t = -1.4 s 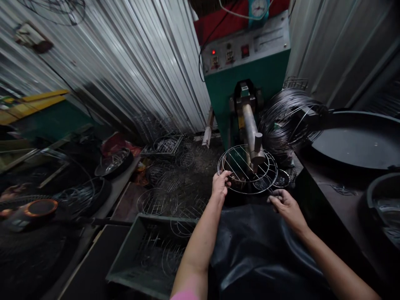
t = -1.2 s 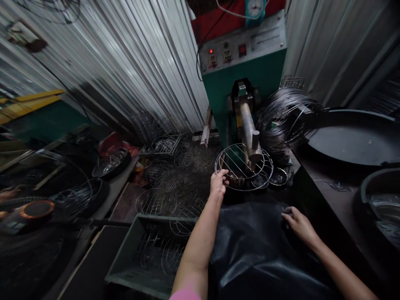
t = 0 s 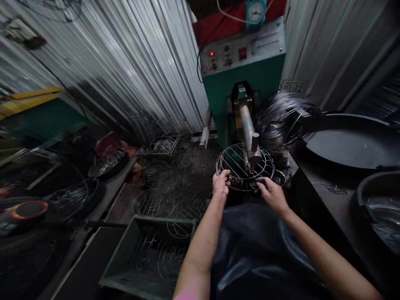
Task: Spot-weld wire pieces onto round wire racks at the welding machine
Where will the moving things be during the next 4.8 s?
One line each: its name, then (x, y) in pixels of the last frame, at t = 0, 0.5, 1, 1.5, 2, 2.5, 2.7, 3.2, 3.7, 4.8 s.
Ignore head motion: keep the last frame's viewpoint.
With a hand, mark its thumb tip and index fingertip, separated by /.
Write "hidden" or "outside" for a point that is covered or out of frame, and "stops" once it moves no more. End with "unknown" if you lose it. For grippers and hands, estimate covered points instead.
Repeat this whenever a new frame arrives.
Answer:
right hand: (257, 182)/(256, 181) (256, 181)/(255, 181) (256, 182)/(255, 182) (254, 179)/(253, 179) (286, 211)/(281, 209) (283, 212)/(281, 208) (281, 214)/(282, 213) (283, 213)/(281, 209) (282, 212)/(281, 208) (257, 184)/(254, 185)

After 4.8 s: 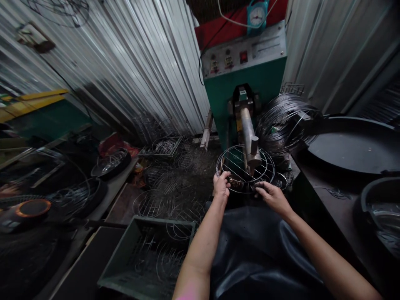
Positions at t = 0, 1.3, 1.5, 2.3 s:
left hand: (230, 172)/(222, 172) (226, 164)/(220, 168) (225, 168)/(218, 173) (232, 171)/(224, 176)
right hand: (257, 187)/(254, 188) (254, 193)/(250, 190) (244, 188)/(242, 187) (253, 184)/(251, 184)

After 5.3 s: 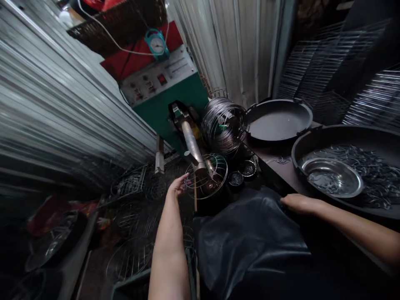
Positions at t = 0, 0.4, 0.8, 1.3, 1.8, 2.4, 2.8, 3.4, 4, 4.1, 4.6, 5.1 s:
round wire rack: (207, 176) (207, 174) (200, 181) (198, 180) (197, 181) (197, 178) (200, 179) (196, 179) (197, 177) (198, 177) (199, 176) (204, 176)
left hand: (188, 173)/(188, 177) (188, 175)/(184, 179) (183, 187)/(181, 193) (180, 186)/(178, 190) (181, 184)/(178, 190) (182, 180)/(181, 184) (185, 180)/(181, 187) (183, 183)/(181, 191) (184, 183)/(184, 191) (186, 183)/(185, 191) (187, 181)/(186, 190) (183, 177)/(184, 184)
right hand: (288, 206)/(285, 209) (275, 191)/(275, 194) (239, 189)/(238, 185) (213, 184)/(213, 181) (211, 188)/(213, 188) (210, 184)/(212, 184) (211, 182)/(212, 183) (206, 191)/(208, 190) (210, 187)/(211, 187) (210, 187)/(211, 186) (210, 183)/(211, 183) (243, 193)/(242, 192)

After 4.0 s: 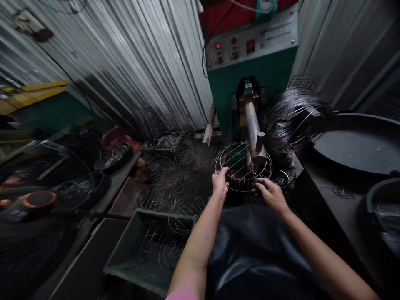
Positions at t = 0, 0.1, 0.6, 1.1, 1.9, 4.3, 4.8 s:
round wire rack: (243, 167) (245, 167) (245, 167) (246, 168) (241, 169) (235, 182) (237, 181)
left hand: (228, 165)/(224, 172) (229, 166)/(225, 173) (229, 165)/(226, 172) (226, 160)/(224, 166) (224, 170)/(218, 172) (215, 184)/(217, 189) (213, 180)/(215, 186)
right hand: (255, 182)/(253, 182) (256, 183)/(255, 182) (257, 179)/(255, 179) (283, 206)/(279, 204) (257, 182)/(253, 184) outside unknown

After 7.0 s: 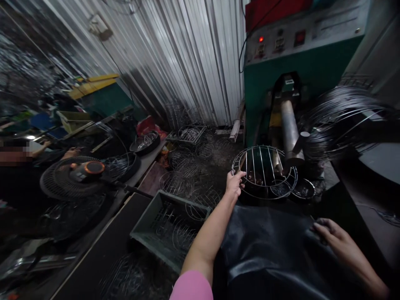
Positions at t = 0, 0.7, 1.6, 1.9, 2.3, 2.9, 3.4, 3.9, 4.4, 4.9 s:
round wire rack: (264, 172) (269, 169) (269, 168) (269, 169) (269, 171) (268, 173) (270, 172) (267, 170) (272, 168) (272, 166)
left hand: (247, 171)/(238, 171) (251, 168)/(243, 170) (250, 166)/(243, 169) (251, 165)/(243, 170) (251, 165)/(245, 170) (250, 170)/(243, 175) (252, 170)/(245, 173) (251, 170)/(242, 173) (255, 166)/(247, 171) (256, 164)/(249, 170)
right hand: (313, 221)/(315, 224) (286, 187)/(285, 188) (287, 184)/(285, 185) (287, 183)/(286, 184) (308, 197)/(303, 194) (313, 222)/(314, 224) (284, 192)/(280, 192) (281, 189)/(279, 190) (286, 185)/(284, 187) (288, 182)/(287, 184)

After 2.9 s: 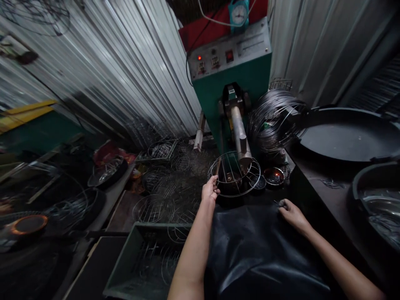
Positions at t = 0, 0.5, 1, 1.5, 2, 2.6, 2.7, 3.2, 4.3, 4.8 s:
round wire rack: (234, 174) (234, 173) (231, 172) (235, 169) (234, 167) (231, 171) (233, 170) (238, 167) (237, 169) (235, 171)
left hand: (218, 176)/(213, 181) (219, 175)/(214, 180) (218, 175)/(211, 180) (220, 171)/(216, 177) (221, 168)/(218, 175) (217, 173)/(211, 176) (218, 174)/(211, 176) (224, 171)/(216, 171) (220, 168)/(217, 171) unknown
right hand: (278, 207)/(280, 208) (247, 189)/(246, 189) (244, 187)/(245, 188) (247, 183)/(248, 184) (248, 179)/(249, 180) (241, 187)/(239, 187) (241, 187)/(239, 188) (249, 185)/(246, 185) (366, 206)/(365, 207) unknown

